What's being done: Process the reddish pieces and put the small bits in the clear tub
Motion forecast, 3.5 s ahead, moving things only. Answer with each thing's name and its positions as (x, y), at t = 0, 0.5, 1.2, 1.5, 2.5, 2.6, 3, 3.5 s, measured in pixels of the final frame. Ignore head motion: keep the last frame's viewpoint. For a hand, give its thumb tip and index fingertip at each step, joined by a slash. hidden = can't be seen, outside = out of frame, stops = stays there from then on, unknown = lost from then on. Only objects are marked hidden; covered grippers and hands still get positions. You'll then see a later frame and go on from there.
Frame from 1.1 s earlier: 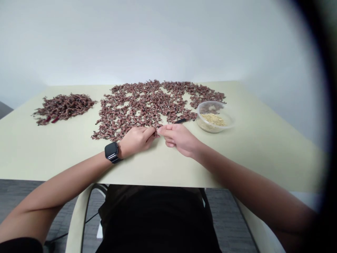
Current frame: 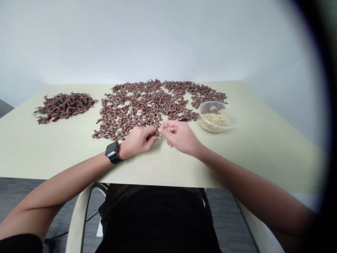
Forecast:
right hand: (159, 131)/(161, 134) (162, 129)/(162, 129) (161, 132)/(162, 135) (159, 131)/(162, 135) (163, 133)/(161, 133) (163, 133)/(161, 133) (163, 135)/(161, 136) (160, 131)/(169, 134)

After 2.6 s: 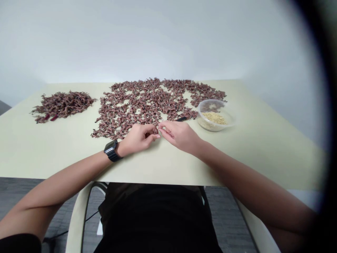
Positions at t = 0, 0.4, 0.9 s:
right hand: (163, 131)/(160, 132) (162, 133)/(160, 134) (159, 130)/(168, 133)

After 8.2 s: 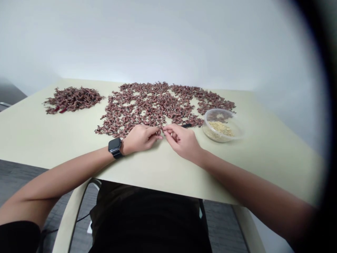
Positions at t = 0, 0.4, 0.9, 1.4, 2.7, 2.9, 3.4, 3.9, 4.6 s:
left hand: (161, 137)/(156, 138) (161, 138)/(156, 138) (159, 138)/(157, 139) (159, 133)/(154, 133) (161, 130)/(156, 131) (161, 130)/(156, 130) (161, 130)/(159, 126) (160, 130)/(158, 127) (160, 127)/(159, 127)
right hand: (166, 134)/(163, 132) (165, 136)/(163, 136) (165, 137)/(164, 139) (179, 127)/(178, 130) (177, 135)/(176, 137) (179, 133)/(178, 134) (177, 135)/(177, 136) stops

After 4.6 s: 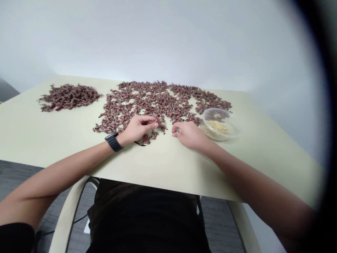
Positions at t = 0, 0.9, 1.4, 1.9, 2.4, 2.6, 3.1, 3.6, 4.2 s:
small reddish dried pod: (157, 123) (160, 126) (163, 128) (163, 129) (164, 129) (163, 127) (163, 128) (162, 130) (163, 132)
left hand: (159, 125)/(158, 126) (161, 126)/(159, 127) (162, 126)/(161, 128) (163, 128)/(161, 130) (164, 130)/(163, 130) (163, 128)/(161, 130) (165, 132)/(161, 135) (166, 134)/(161, 137) (164, 136)/(162, 138)
right hand: (175, 134)/(175, 134) (173, 133)/(173, 135) (168, 131)/(168, 131) (168, 131)/(168, 132) (169, 131)/(168, 133) (170, 129)/(169, 131) (168, 130)/(168, 131) stops

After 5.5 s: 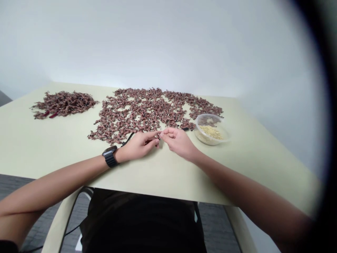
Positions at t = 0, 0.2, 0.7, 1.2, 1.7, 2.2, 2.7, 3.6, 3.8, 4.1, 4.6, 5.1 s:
left hand: (159, 142)/(160, 145) (160, 141)/(159, 146) (158, 143)/(159, 145) (160, 141)/(160, 147) (161, 142)/(160, 148) (159, 143)/(159, 146) (160, 141)/(159, 150) (159, 145)/(160, 147) (160, 142)/(159, 150) stops
right hand: (160, 134)/(161, 138) (162, 135)/(162, 137) (160, 134)/(162, 138) (161, 135)/(162, 136) (162, 137)/(162, 139) (161, 136)/(162, 139) (162, 138)/(161, 141) (160, 139)/(165, 141) (161, 137)/(162, 140) (162, 139)/(163, 144) (163, 141)/(163, 145) (162, 143)/(166, 147)

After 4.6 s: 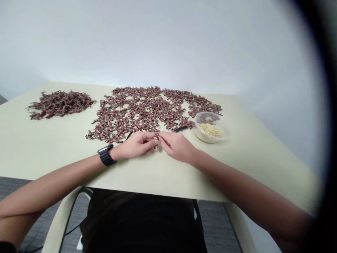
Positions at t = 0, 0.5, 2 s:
left hand: (159, 142)/(158, 150) (158, 144)/(157, 150) (158, 145)/(163, 143)

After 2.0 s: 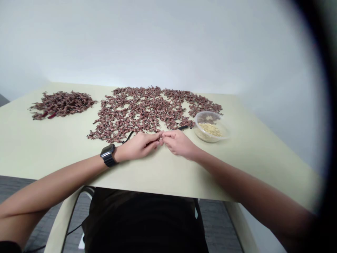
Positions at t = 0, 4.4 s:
left hand: (159, 145)/(164, 143) (154, 130)/(152, 132)
right hand: (163, 140)/(164, 145) (183, 146)/(201, 151)

